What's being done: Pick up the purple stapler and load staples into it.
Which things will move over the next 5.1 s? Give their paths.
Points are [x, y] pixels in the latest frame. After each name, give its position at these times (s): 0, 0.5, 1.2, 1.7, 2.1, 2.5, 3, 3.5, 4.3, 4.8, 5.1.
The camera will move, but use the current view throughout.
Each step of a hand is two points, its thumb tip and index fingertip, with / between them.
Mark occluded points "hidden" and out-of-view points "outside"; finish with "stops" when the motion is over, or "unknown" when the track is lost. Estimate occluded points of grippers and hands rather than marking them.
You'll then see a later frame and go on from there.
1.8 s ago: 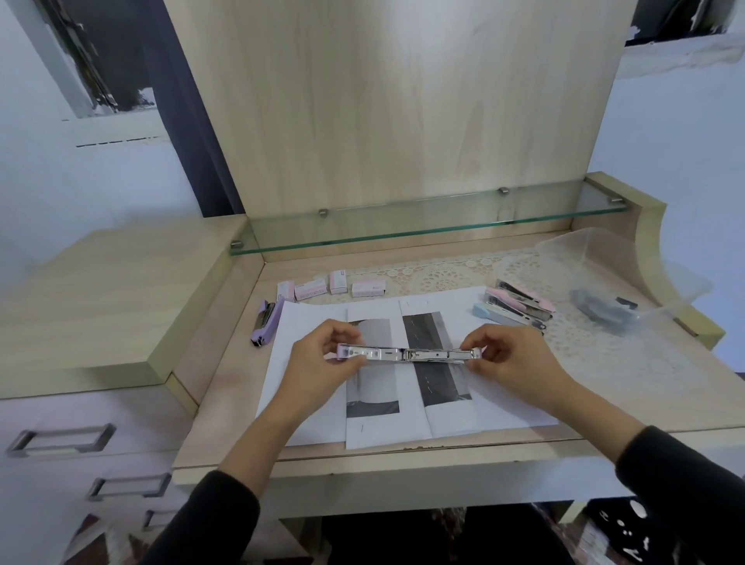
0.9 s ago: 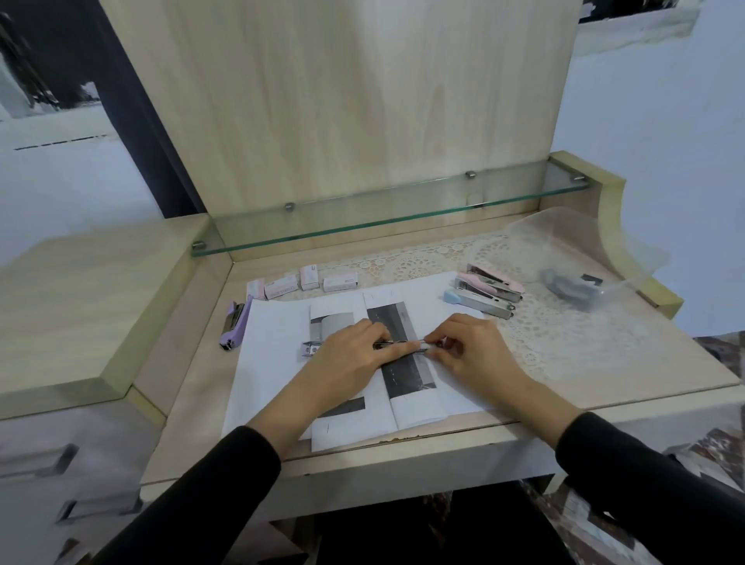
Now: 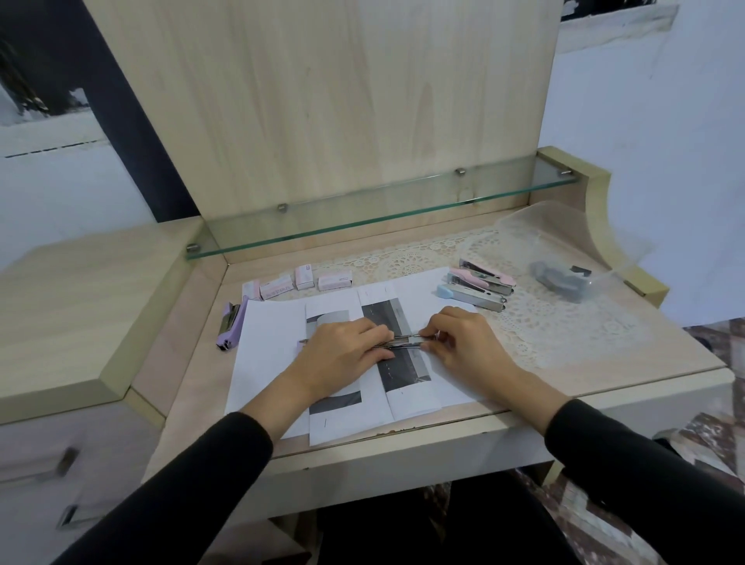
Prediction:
purple stapler: [390, 343] [383, 342] [375, 343] stops
short gray staple strip: hidden hidden hidden hidden [389, 341] [383, 341] [384, 341] [395, 337] [513, 222] [554, 230] hidden
left hand: [392, 348]/[389, 337] [373, 332]/[378, 314] [368, 351]/[371, 334] [367, 352]/[370, 339] [368, 353]/[370, 338] [368, 352]/[370, 339] [367, 351]/[368, 338] [366, 354]/[368, 340] stops
right hand: [424, 342]/[423, 337] [424, 339]/[425, 338] [433, 350]/[422, 342] [404, 351]/[390, 346] [397, 337]/[399, 337] [388, 333]/[395, 340] [388, 334]/[395, 341] [403, 330]/[409, 338] [530, 214]/[514, 216] [570, 224]/[548, 228] [513, 231]/[504, 234]

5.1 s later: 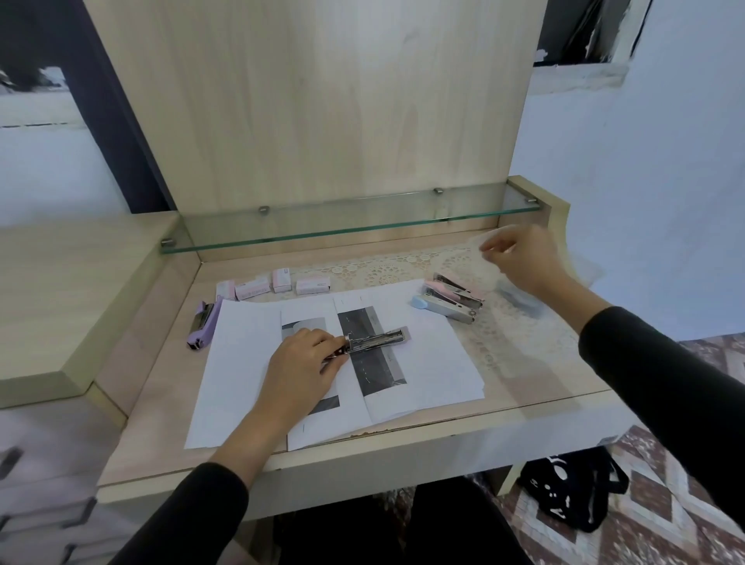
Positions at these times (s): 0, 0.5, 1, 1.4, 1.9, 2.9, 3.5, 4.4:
small pink staple box: [312, 285] [312, 285] [312, 285] [316, 284] [337, 284] [340, 306] [338, 314] [338, 319]
left hand: [341, 358]/[340, 347] [346, 350]/[344, 346] [322, 308]/[325, 308] [311, 286]/[312, 265] [336, 288]/[339, 265] [335, 312]/[337, 289] [332, 316]/[336, 294] [342, 324]/[342, 300]
right hand: [485, 250]/[477, 252] [384, 344]/[377, 336] [384, 344]/[377, 333] [384, 345]/[382, 331] [399, 316]/[399, 309] [387, 307]/[383, 291] [387, 316]/[383, 297] [361, 322]/[360, 300]

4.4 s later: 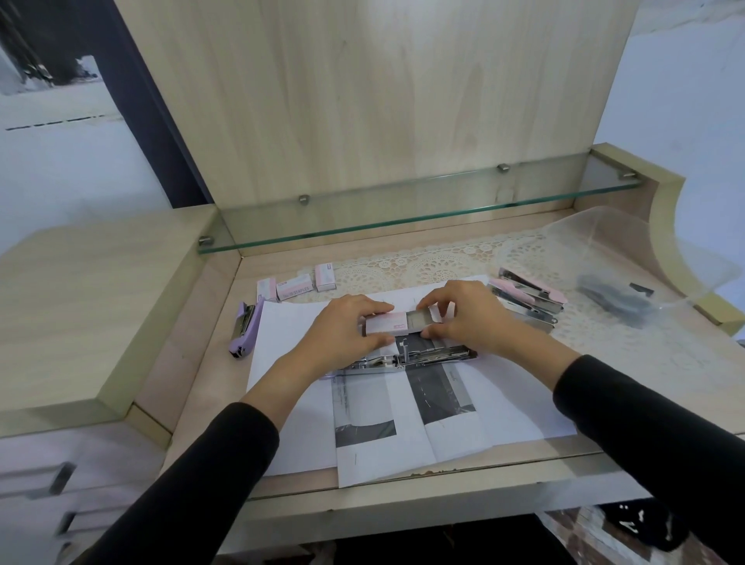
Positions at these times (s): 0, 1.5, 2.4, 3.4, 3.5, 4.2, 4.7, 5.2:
shiny silver staple strip: hidden hidden [408, 321] [420, 317] [429, 309] [428, 349] stops
left hand: [393, 331]/[392, 302] [390, 332]/[387, 308] [391, 333]/[388, 308] [394, 335]/[386, 302] [393, 340]/[382, 298] [394, 354]/[392, 330] [395, 369]/[395, 357] [395, 371]/[393, 358]
right hand: [416, 329]/[413, 303] [406, 319]/[399, 309] [408, 320]/[411, 316] [432, 315]/[428, 312] [442, 306]/[437, 308] [438, 351]/[437, 346] [434, 355]/[432, 350] [431, 360]/[423, 346]

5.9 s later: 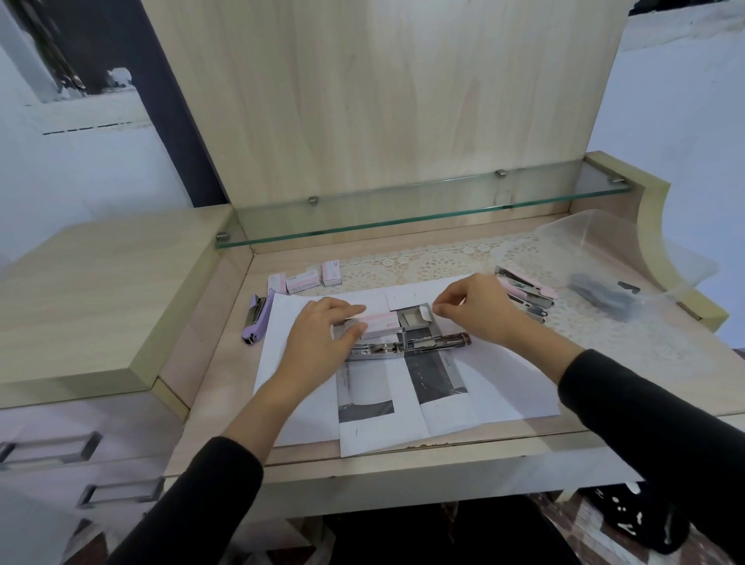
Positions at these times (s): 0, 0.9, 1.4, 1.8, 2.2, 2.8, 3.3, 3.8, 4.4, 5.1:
small pink staple box: [381, 322] [384, 319] [358, 269] [364, 273] stops
left hand: [363, 317]/[366, 301] [377, 324]/[375, 305] [350, 272]/[344, 258] [363, 278]/[351, 259] [393, 307]/[397, 306] [397, 353]/[400, 344] [400, 354]/[400, 344] [399, 353]/[400, 336] [408, 347]/[408, 340] [423, 354]/[425, 352]
right hand: [436, 304]/[431, 309] [409, 307]/[403, 308] [422, 308]/[416, 309] [435, 316]/[429, 316] [436, 348]/[432, 334] [445, 350]/[418, 343] [465, 347]/[453, 342] [454, 349]/[445, 335] [454, 357]/[450, 346] [452, 359]/[448, 348]

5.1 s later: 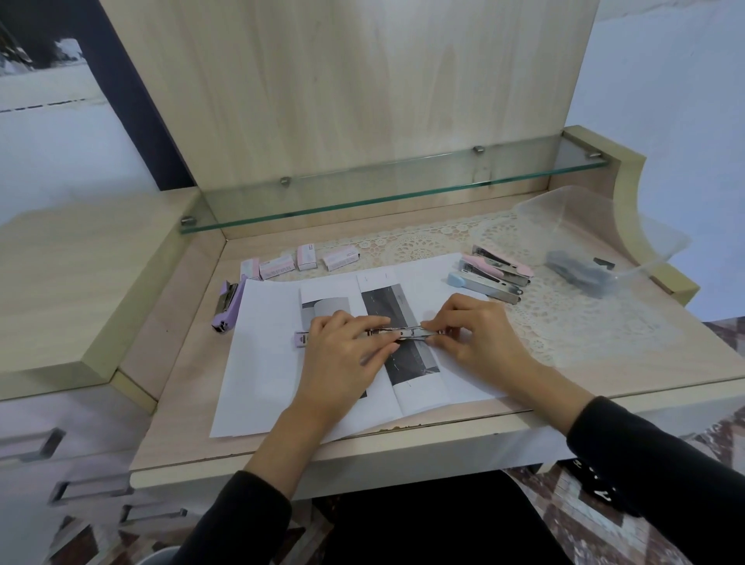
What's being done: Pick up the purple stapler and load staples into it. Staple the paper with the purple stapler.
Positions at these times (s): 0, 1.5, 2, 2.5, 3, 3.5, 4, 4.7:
purple stapler: [388, 333] [405, 324] [394, 318] [406, 325] [401, 320] [354, 284] [384, 308] [409, 309]
folded paper with dark printed panels: [377, 354] [377, 354] [377, 354] [365, 363] [364, 358] [347, 351] [350, 358] [350, 358]
left hand: [396, 337]/[400, 334] [402, 323]/[410, 297] [412, 338]/[398, 290] [406, 332]/[400, 324] [407, 327]/[400, 305] [347, 285]/[355, 273] [372, 306]/[391, 290] [393, 301]/[395, 284]
right hand: [428, 340]/[424, 329] [422, 333]/[421, 302] [420, 329]/[420, 300] [421, 333]/[425, 298] [421, 337]/[421, 297] [395, 359]/[391, 348] [388, 290]/[386, 277] [406, 285]/[416, 287]

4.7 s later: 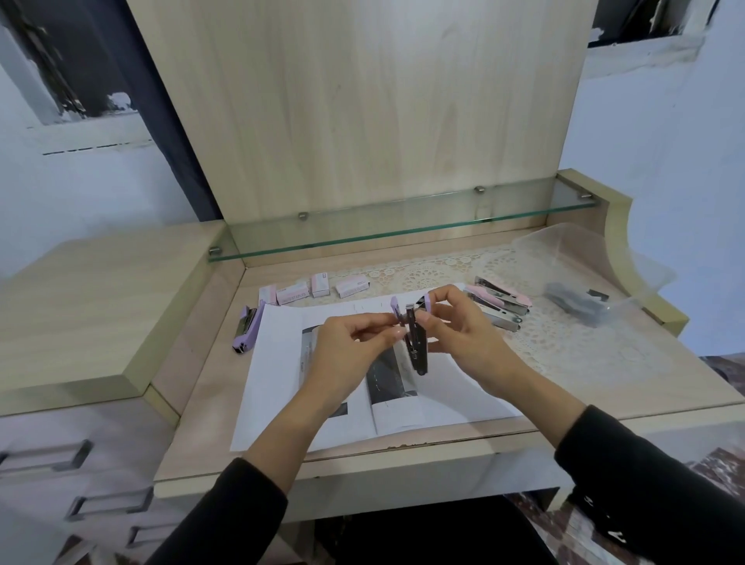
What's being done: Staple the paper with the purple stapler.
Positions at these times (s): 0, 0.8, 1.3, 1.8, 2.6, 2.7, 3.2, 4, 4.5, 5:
purple stapler: [416, 333] [446, 317] [429, 309] [422, 294] [424, 296] [424, 297] [420, 298] [428, 303] [473, 309] [481, 325]
folded paper with dark printed panels: [361, 376] [358, 372] [356, 387] [356, 355] [363, 351] [363, 351] [360, 356] [355, 356] [372, 394] [377, 399]
left hand: [401, 326]/[403, 310] [396, 346]/[383, 275] [372, 290]/[374, 286] [377, 255]/[395, 255] [392, 256]/[404, 250] [392, 257]/[403, 249] [390, 259]/[401, 252] [385, 258]/[394, 250] [396, 295]/[397, 276] [415, 372]/[417, 335]
right hand: [413, 311]/[422, 313] [426, 300]/[422, 316] [407, 312]/[405, 307] [400, 294]/[403, 300] [395, 297]/[407, 295] [393, 297]/[414, 300] [389, 301]/[421, 302] [402, 309]/[420, 316] [453, 307]/[452, 317] [476, 333]/[479, 323]

